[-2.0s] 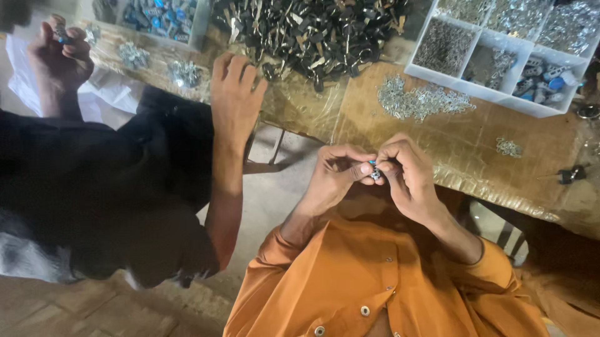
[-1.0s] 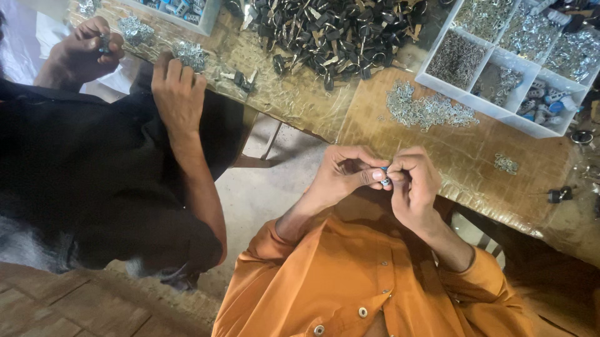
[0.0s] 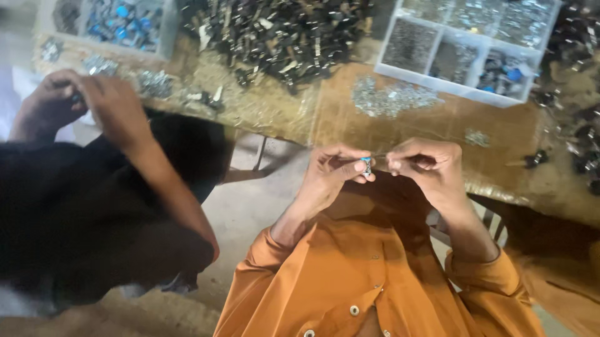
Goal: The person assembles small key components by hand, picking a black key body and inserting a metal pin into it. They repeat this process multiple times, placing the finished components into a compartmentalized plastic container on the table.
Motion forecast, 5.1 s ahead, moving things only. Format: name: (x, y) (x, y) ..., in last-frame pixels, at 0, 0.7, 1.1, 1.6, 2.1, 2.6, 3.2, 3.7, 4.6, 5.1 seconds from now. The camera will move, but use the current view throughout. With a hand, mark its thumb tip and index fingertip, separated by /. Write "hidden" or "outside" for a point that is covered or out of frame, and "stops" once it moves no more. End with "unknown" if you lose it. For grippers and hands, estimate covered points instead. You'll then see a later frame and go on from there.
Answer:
blue-capped lock cylinder: (367, 166) (417, 187) (419, 223) (404, 181) (415, 180) (401, 187) (342, 170) (404, 179) (358, 163) (394, 173)
left hand: (360, 164)/(364, 155) (407, 187)/(415, 178) (413, 220)/(420, 216) (401, 179)/(407, 172) (409, 181)/(417, 169) (399, 190)/(405, 178) (330, 169)/(339, 160) (396, 180)/(404, 169) (352, 161)/(356, 153) (389, 175)/(395, 164)
right hand: (396, 159)/(394, 157) (435, 186)/(436, 180) (424, 223)/(442, 198) (463, 184)/(488, 158) (454, 191)/(457, 194) (419, 189)/(417, 186) (361, 171)/(359, 151) (439, 187)/(444, 186) (436, 151)/(438, 134) (429, 180)/(427, 177)

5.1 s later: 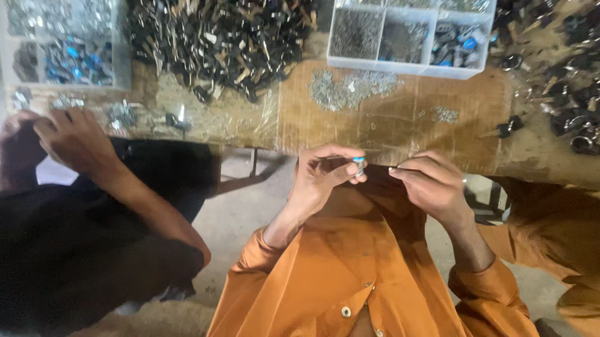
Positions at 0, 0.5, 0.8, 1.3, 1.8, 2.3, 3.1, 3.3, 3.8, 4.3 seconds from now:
blue-capped lock cylinder: (359, 166) (370, 169) (372, 170) (360, 177) (359, 175) (374, 170) (371, 174) (360, 168) (390, 164) (390, 185)
left hand: (354, 169)/(359, 156) (364, 173)/(369, 158) (368, 174)/(373, 159) (361, 177)/(361, 169) (363, 180)/(363, 169) (368, 174)/(373, 157) (374, 180)/(370, 170) (358, 170)/(361, 158) (384, 172)/(390, 154) (387, 186)/(392, 173)
right hand: (395, 168)/(390, 165) (386, 169)/(385, 169) (384, 170)/(383, 174) (373, 174)/(377, 140) (374, 179)/(378, 148) (386, 177)/(382, 175) (402, 159)/(424, 127) (409, 168)/(408, 163) (420, 179)/(423, 175) (396, 189)/(405, 174)

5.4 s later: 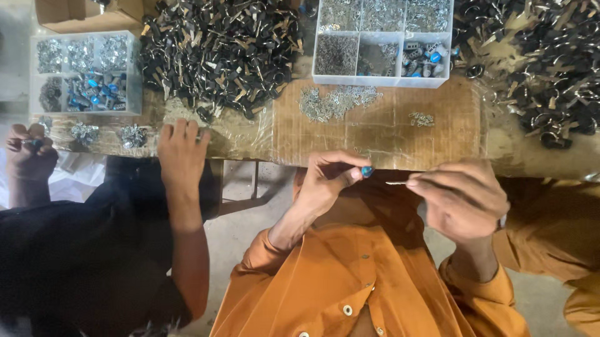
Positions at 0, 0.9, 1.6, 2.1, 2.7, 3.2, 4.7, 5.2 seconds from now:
blue-capped lock cylinder: (367, 171) (376, 201) hidden hidden hidden hidden hidden hidden
black-headed keys on a ring: (412, 183) (391, 201) hidden hidden hidden hidden hidden hidden
blue-capped lock cylinder: hidden hidden hidden (375, 70) (324, 15) (344, 30) stops
left hand: (362, 175)/(367, 167) (368, 202)/(370, 191) (333, 169)/(341, 165) (347, 106)/(347, 86) (321, 4)/outside (338, 33)/(343, 17) stops
right hand: (424, 180)/(421, 183) (394, 205)/(387, 193) (447, 61)/(436, 50) (379, 62)/(381, 60) (337, 55)/(341, 54) (359, 25)/(366, 5) (356, 23)/(363, 12) (357, 26)/(368, 8)

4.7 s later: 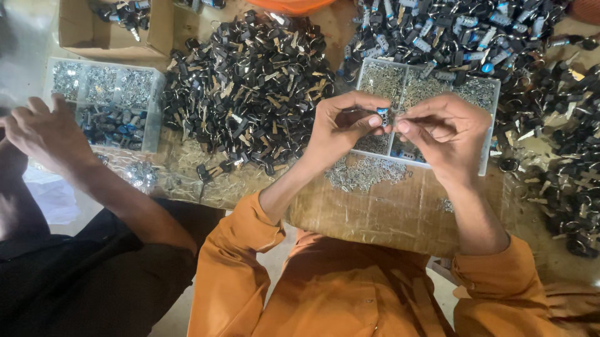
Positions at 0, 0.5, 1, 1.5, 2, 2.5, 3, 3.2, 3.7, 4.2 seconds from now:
right hand: (403, 119)/(412, 110) (403, 121)/(417, 105) (401, 119)/(415, 108) (401, 117)/(415, 115) (404, 117)/(410, 120) (398, 113)/(416, 108) (379, 134)/(390, 130) (381, 126)/(389, 122) (391, 115)/(394, 108) (402, 111)/(421, 85)

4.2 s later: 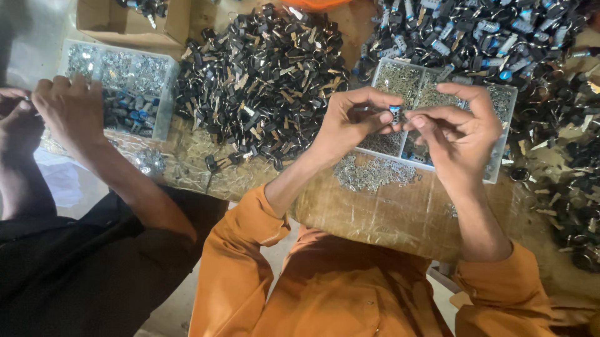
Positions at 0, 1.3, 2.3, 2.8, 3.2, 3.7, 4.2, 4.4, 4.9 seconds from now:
blue-capped lock cylinder: (395, 115) (399, 120) (404, 129) (399, 120) (397, 118) (392, 112) (398, 120) stops
left hand: (390, 118)/(400, 101) (393, 124)/(398, 114) (394, 129)/(403, 119) (391, 125)/(397, 111) (392, 122)/(396, 109) (387, 115)/(394, 100) (391, 123)/(398, 109) (392, 124)/(396, 110) (393, 125)/(393, 114)
right hand: (418, 113)/(440, 88) (412, 116)/(432, 109) (416, 124)/(450, 112) (420, 118)/(432, 112) (412, 113)/(414, 107) (408, 124)/(407, 120) (414, 119)/(430, 99) (410, 117)/(424, 109) (410, 121)/(423, 115)

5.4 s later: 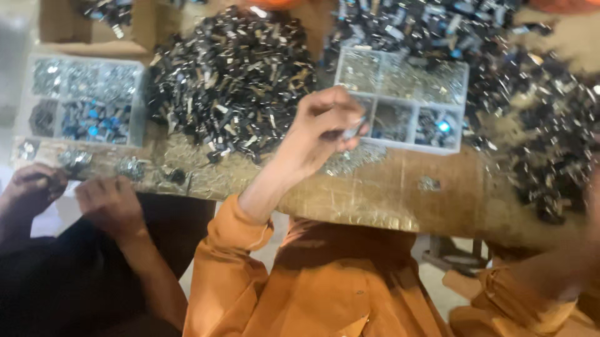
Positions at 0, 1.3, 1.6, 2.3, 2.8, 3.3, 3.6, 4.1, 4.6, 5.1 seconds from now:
blue-capped lock cylinder: (352, 130) (300, 224) (298, 222) (316, 238) (345, 243) (341, 238) (365, 238) (381, 256) (375, 249) (380, 246)
black-headed keys on a ring: hidden (475, 203) (463, 200) stops
left hand: (354, 121)/(352, 116) (297, 218)/(294, 213) (294, 218)/(292, 211) (313, 231)/(312, 227) (343, 236)/(343, 232) (341, 234)/(341, 229) (359, 235)/(364, 228) (376, 255)/(383, 252) (368, 246)/(372, 239) (374, 247)/(378, 236)
right hand: (554, 159)/(557, 150) (484, 209)/(493, 206) (525, 246)/(512, 257) (382, 233)/(382, 213) (392, 216)/(382, 202) (373, 230)/(368, 225) (391, 235)/(389, 232) (392, 254)/(397, 249) (398, 234)/(406, 222) (404, 247)/(405, 248)

